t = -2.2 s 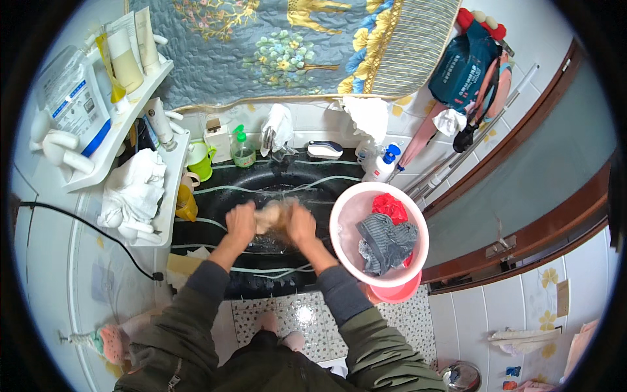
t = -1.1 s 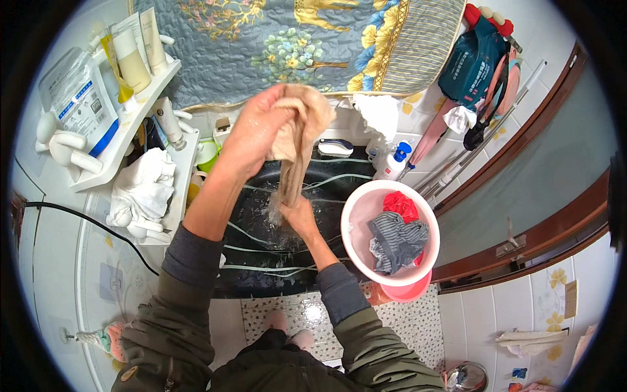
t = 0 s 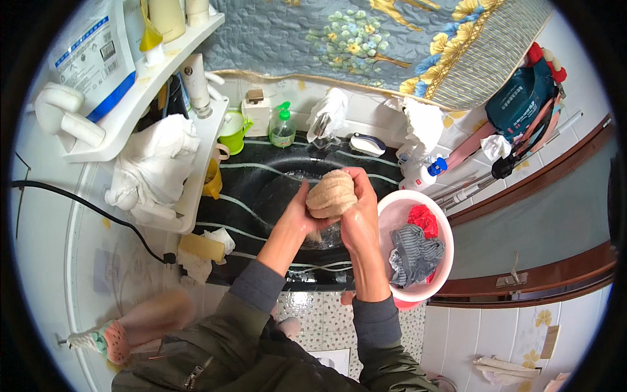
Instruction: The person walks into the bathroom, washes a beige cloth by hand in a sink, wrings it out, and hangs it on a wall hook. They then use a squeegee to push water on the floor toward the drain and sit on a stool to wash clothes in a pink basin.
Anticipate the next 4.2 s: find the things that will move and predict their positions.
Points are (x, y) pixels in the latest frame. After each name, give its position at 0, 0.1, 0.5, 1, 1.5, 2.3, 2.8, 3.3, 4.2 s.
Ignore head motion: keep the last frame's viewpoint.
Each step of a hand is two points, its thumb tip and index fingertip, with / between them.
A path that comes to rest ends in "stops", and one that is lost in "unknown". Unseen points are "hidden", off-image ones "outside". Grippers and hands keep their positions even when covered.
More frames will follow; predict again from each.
beige cloth: (330, 194) (332, 197) (318, 194) (293, 187) (281, 174) (293, 199) (290, 216) (288, 204) (284, 225)
left hand: (304, 178)/(333, 184) (305, 174)/(327, 180) (298, 180)/(307, 186) (292, 179)/(299, 178) (273, 162)/(288, 162) (285, 183)/(301, 180) (302, 219)/(296, 216) (286, 206)/(297, 207) (294, 216)/(292, 217)
right hand: (334, 190)/(339, 173) (336, 194)/(342, 178) (350, 170)/(343, 162) (315, 193)/(303, 189) (302, 227)/(304, 222) (331, 187)/(306, 175) (287, 185)/(290, 185) (326, 170)/(303, 167) (290, 188)/(292, 187)

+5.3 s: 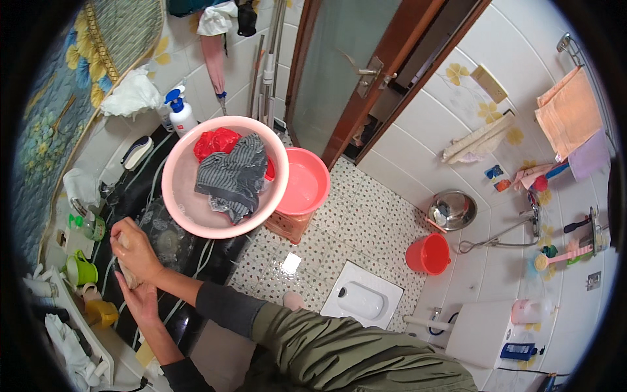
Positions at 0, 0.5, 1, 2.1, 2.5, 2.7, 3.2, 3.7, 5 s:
beige cloth: (127, 267) (142, 256) (147, 257) (156, 265) (170, 269) (179, 270) (206, 275) (240, 311) (274, 296)
small bright pink basin: (301, 182) (301, 182) (301, 182) (301, 182) (301, 182) (301, 182) (301, 182) (294, 181) (388, 328)
left hand: (114, 272)/(127, 257) (141, 249)/(136, 245) (174, 260)/(171, 256) (207, 262)/(205, 254) (196, 262)/(195, 255) (196, 266)/(195, 258) (255, 287)/(254, 280) (267, 302)/(265, 303) (273, 304)/(268, 298)
right hand: (117, 238)/(119, 233) (130, 229)/(127, 235) (138, 257)/(138, 263) (150, 270)/(148, 268) (141, 274)/(140, 270) (146, 273)/(142, 268) (210, 279)/(202, 266) (304, 206)/(298, 212) (367, 335)/(371, 334)

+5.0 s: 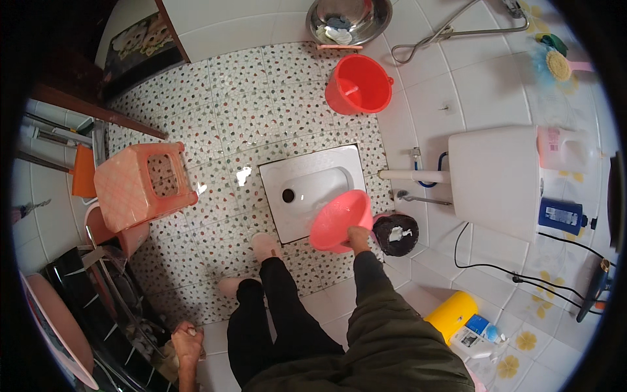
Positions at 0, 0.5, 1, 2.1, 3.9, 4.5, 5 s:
beige cloth: (191, 333) (190, 347) (188, 337) (195, 307) (276, 315) (402, 343) (403, 202)
small bright pink basin: (341, 221) (366, 212) (346, 160) (335, 84) stops
left hand: (197, 343)/(189, 342) (200, 345)/(192, 346) (199, 333)/(191, 335) (175, 294)/(171, 282) (187, 312)/(186, 297) (314, 286)/(319, 258) (250, 184)/(246, 175)
right hand: (327, 236)/(331, 230) (365, 208)/(385, 198) (361, 184)/(361, 184) (216, 290)/(207, 280) (333, 262)/(333, 258) (308, 286)/(297, 271) (365, 179)/(364, 172)

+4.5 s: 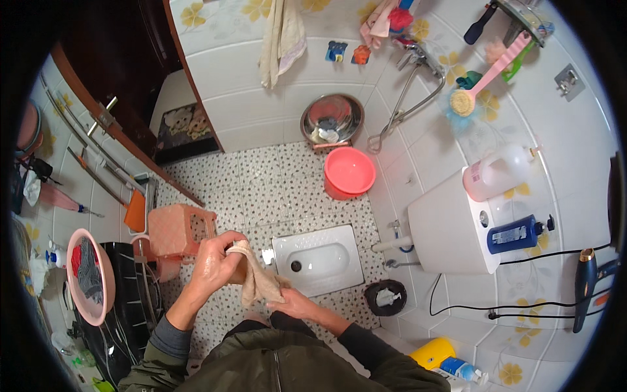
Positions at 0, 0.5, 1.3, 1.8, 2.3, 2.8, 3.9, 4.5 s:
beige cloth: (255, 276) (294, 234) (339, 63) (342, 74) stops
left hand: (235, 245)/(240, 236) (250, 227)/(250, 223) (315, 68)/(316, 70) (314, 88)/(311, 87) (255, 176)/(252, 181) (236, 279)/(235, 276) (228, 310)/(228, 312) (225, 321)/(227, 327)
right hand: (276, 297)/(274, 288) (335, 238)/(336, 233) (376, 73)/(379, 74) (370, 74)/(371, 75) (331, 298)/(331, 299) (345, 334)/(345, 334) (335, 341)/(336, 342) (291, 311)/(293, 312)

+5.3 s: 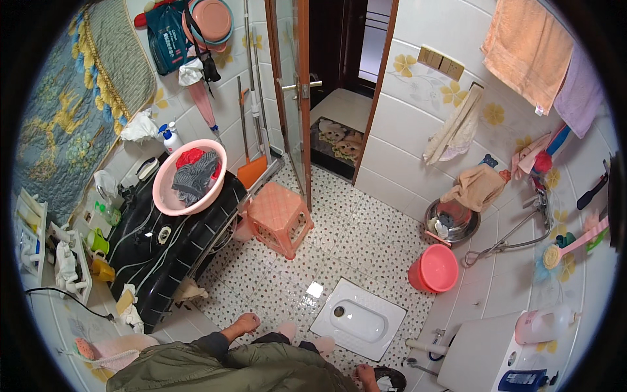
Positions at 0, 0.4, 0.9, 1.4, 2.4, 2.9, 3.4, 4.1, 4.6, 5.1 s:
salmon plastic stool: (279, 218) (279, 218) (279, 218) (279, 218) (279, 224) (288, 220) (315, 224) (386, 238) (388, 238) (400, 230)
wood-framed frosted glass door: (292, 88) (292, 88) (292, 88) (305, 80) (326, 62) (331, 53) (316, 90) stops
long-handled floor squeegee: (263, 108) (263, 108) (263, 108) (263, 108) (263, 108) (263, 108) (261, 82) (289, 98) (306, 149) (311, 155)
left hand: (259, 322)/(259, 324) (251, 324)/(251, 324) (247, 311)/(248, 311) (262, 293)/(262, 293) (273, 235)/(266, 247) (277, 218)/(276, 224) (318, 221)/(318, 233) (399, 237)/(399, 244) (408, 232)/(406, 235) (412, 225)/(414, 230)
right hand: (356, 366)/(354, 369) (368, 338)/(367, 343) (353, 195)/(356, 188) (306, 136)/(303, 131) (332, 144)/(329, 142) (323, 118)/(322, 117) (269, 78)/(267, 78) (294, 79)/(289, 77) (304, 126)/(302, 126) (310, 150)/(308, 152)

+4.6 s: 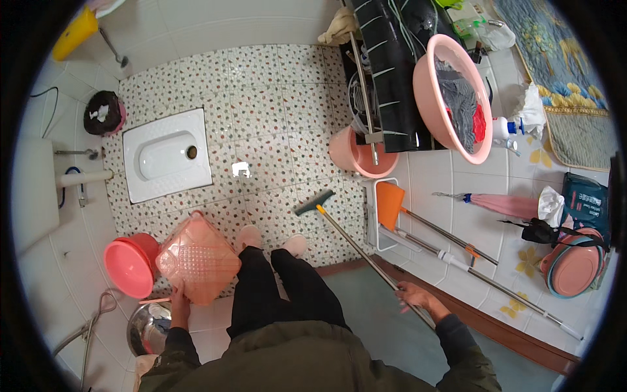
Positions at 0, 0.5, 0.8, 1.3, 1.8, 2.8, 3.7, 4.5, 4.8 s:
salmon plastic stool: (198, 259) (194, 277) (189, 273) stops
long-handled floor squeegee: (377, 269) (364, 266) (370, 254) (318, 215) (138, 167) (113, 189) (145, 157) (152, 148) (187, 134)
left hand: (179, 281)/(181, 276) (185, 293)/(181, 289) (311, 297)/(303, 263) (315, 222)/(313, 226) (58, 179)/(62, 196) (56, 236)/(57, 252) (56, 217)/(67, 239) (66, 222)/(78, 238) (112, 183)/(120, 197)
right hand: (396, 292)/(397, 289) (365, 273)/(365, 270) (362, 244)/(363, 249) (313, 202)/(314, 205) (158, 162)/(156, 165) (124, 185)/(123, 188) (155, 167)/(155, 172) (156, 165)/(157, 171) (211, 148)/(212, 152)

